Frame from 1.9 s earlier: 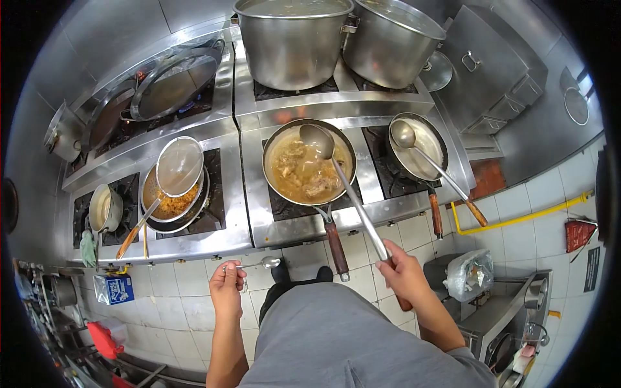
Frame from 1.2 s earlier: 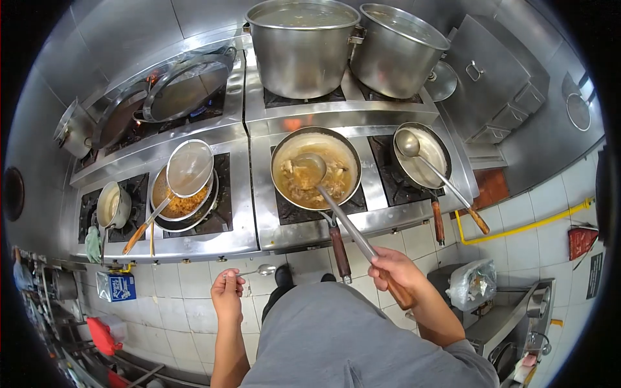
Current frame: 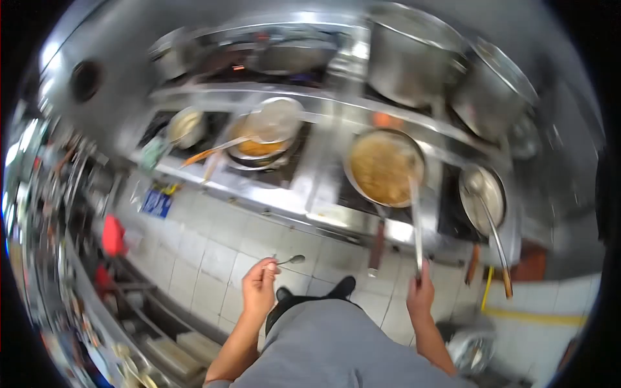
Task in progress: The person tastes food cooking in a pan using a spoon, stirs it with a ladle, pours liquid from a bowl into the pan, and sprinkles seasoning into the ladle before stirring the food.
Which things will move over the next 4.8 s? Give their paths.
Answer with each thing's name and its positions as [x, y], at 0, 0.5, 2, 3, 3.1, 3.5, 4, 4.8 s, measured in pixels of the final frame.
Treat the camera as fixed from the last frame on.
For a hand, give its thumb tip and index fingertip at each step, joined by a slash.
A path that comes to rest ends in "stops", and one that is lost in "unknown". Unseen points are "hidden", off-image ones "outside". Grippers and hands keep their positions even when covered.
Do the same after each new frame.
long steel ladle with wooden grip: [416, 218] [218, 205] [115, 269] [121, 302] [122, 298] [122, 295] [124, 307] [121, 329]
small metal tasting spoon: [288, 261] [123, 329] hidden hidden hidden hidden hidden hidden
small dark seasoning shaker: hidden hidden hidden [79, 293] [73, 291] [71, 293] [77, 307] [90, 334]
left hand: [273, 265]/[277, 262] [120, 339]/[123, 337] unknown
right hand: [416, 281]/[426, 262] [248, 279]/[255, 273] [124, 276]/[126, 276] [134, 330]/[137, 325] [136, 327]/[139, 322] [138, 323]/[141, 319] [140, 329]/[142, 325] [138, 344]/[140, 341]

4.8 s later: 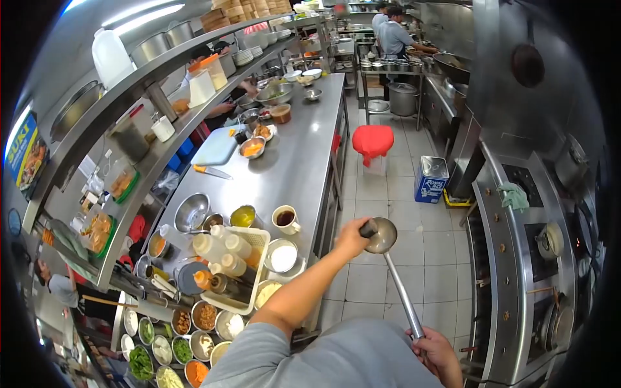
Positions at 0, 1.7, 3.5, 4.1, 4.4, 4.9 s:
long steel ladle with wooden grip: [399, 286] hidden hidden [435, 274] [408, 272] [419, 261]
small dark seasoning shaker: [367, 229] hidden [139, 179] [142, 137] [217, 122] [398, 190]
left hand: [367, 239]/[370, 217] [410, 320]/[403, 293] [321, 336]/[306, 312] [153, 134]/[134, 142] [227, 134]/[216, 115] [386, 203]/[402, 198]

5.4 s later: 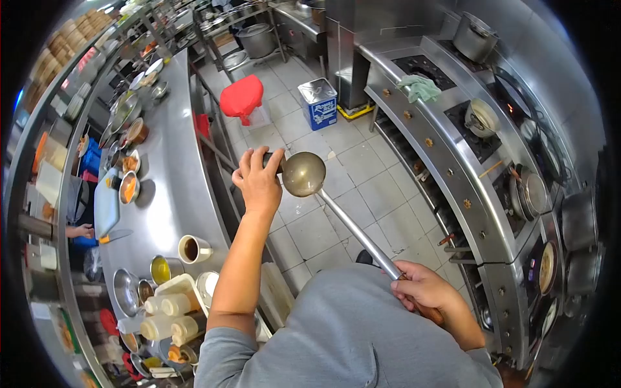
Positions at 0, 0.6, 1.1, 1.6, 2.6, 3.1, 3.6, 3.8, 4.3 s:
long steel ladle with wooden grip: [354, 230] [331, 240] [439, 196] [544, 281] [548, 293] [550, 296] [547, 287] [551, 291] [555, 301]
small dark seasoning shaker: [271, 162] [137, 214] [40, 284] [49, 295] hidden hidden hidden hidden hidden
left hand: [272, 171]/[282, 153] [165, 205]/[151, 180] [44, 267]/[37, 284] [103, 246]/[76, 254] [493, 302]/[487, 297] [537, 289]/[532, 293] [541, 273]/[534, 279] [542, 274]/[535, 280] [536, 295]/[534, 294]
right hand: [393, 287]/[382, 276] [379, 288]/[368, 279] [441, 262]/[435, 245] [527, 306]/[526, 299] [540, 314]/[537, 313] [540, 314]/[538, 314] [537, 307]/[535, 305] [546, 310]/[543, 307] [544, 327]/[546, 323]

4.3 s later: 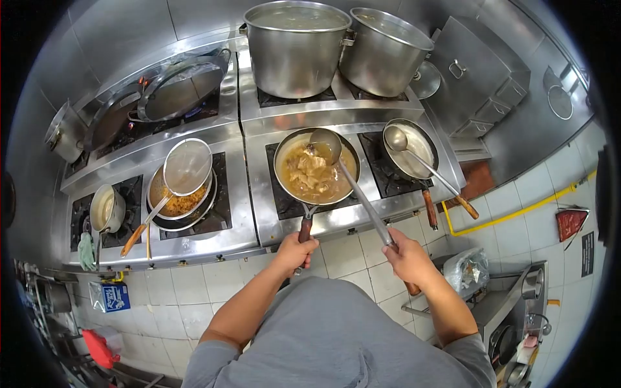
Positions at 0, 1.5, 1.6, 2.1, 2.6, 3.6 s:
long steel ladle with wooden grip: [360, 197] [355, 201] [343, 212] [354, 195] [349, 178] [352, 199]
left hand: [318, 241]/[313, 244] [270, 299]/[264, 302] [277, 278]/[274, 281] [317, 227]/[319, 237] [301, 229]/[305, 238] [293, 232]/[296, 231]
right hand: [385, 250]/[386, 232] [365, 245]/[369, 230] [352, 253]/[347, 247] [366, 241]/[363, 230] [376, 217]/[378, 202] [363, 244]/[365, 234]

